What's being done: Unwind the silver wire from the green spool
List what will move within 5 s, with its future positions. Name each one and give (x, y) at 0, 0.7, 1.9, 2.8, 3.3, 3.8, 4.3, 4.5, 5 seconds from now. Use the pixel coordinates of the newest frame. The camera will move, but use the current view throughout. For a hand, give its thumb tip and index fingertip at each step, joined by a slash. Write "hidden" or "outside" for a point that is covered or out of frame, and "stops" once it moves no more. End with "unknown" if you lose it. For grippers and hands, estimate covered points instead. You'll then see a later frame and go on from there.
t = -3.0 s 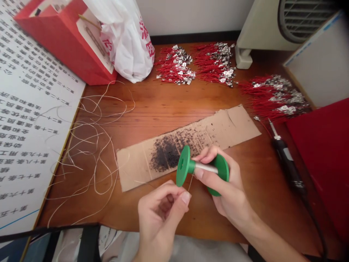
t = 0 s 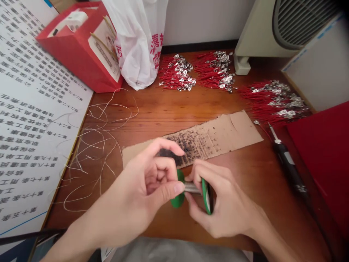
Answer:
green wire spool: (192, 190) (210, 188) (219, 175) (219, 164) (217, 161) (213, 161) (202, 173) (206, 170) (191, 175)
loose silver wire: (184, 187) (188, 192) (196, 200) (201, 189) (200, 182) (183, 172) (91, 158) stops
left hand: (188, 185)/(182, 157) (173, 202)/(176, 201) (196, 213)/(199, 178) (194, 205)/(198, 171) (196, 194)/(198, 162) (182, 178)/(184, 166) (200, 197)/(185, 134) (193, 188)/(165, 152) (184, 182)/(178, 153)
right hand: (195, 198)/(205, 194) (200, 186)/(223, 208) (208, 183)/(233, 190) (221, 157)/(232, 170) (221, 153)/(224, 163) (215, 153)/(215, 160) (198, 173)/(216, 172) (197, 171)/(218, 174) (183, 179)/(204, 180)

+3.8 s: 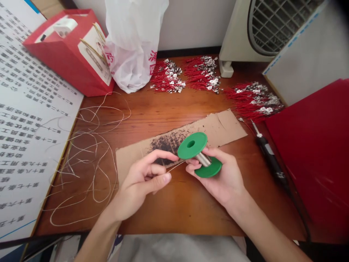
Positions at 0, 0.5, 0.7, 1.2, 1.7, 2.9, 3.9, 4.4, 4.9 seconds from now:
green wire spool: (200, 155) (191, 166) (194, 163) (180, 168) (174, 176) (185, 189) stops
loose silver wire: (174, 167) (83, 158) (83, 158) (83, 158) (83, 158) (169, 181) (171, 176) (174, 174) (175, 171)
left hand: (173, 172)/(175, 162) (190, 188)/(173, 132) (183, 180)/(156, 149) (174, 175)/(168, 149) (174, 183)/(173, 163) (168, 184)/(173, 189) (170, 176)/(177, 182) (169, 165)/(174, 176) (172, 162)/(175, 171)
right hand: (201, 147)/(203, 154) (186, 165)/(204, 165) (186, 164)/(205, 166) (173, 172)/(193, 172) (183, 182)/(179, 170) (190, 198)/(181, 189) (193, 190)/(179, 181) (194, 188)/(179, 177) (194, 192)/(181, 176)

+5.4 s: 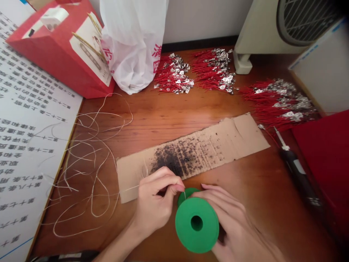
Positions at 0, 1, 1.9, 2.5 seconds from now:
green wire spool: (196, 221) (196, 219) (189, 199) (187, 196)
loose silver wire: (185, 194) (178, 188) (165, 157) (164, 143)
left hand: (180, 179)/(184, 191) (168, 167)/(174, 178) (146, 138)/(150, 145) (148, 120)/(153, 125)
right hand: (206, 221)/(191, 201) (205, 227)/(197, 215) (192, 207)/(192, 205) (192, 205)/(193, 206)

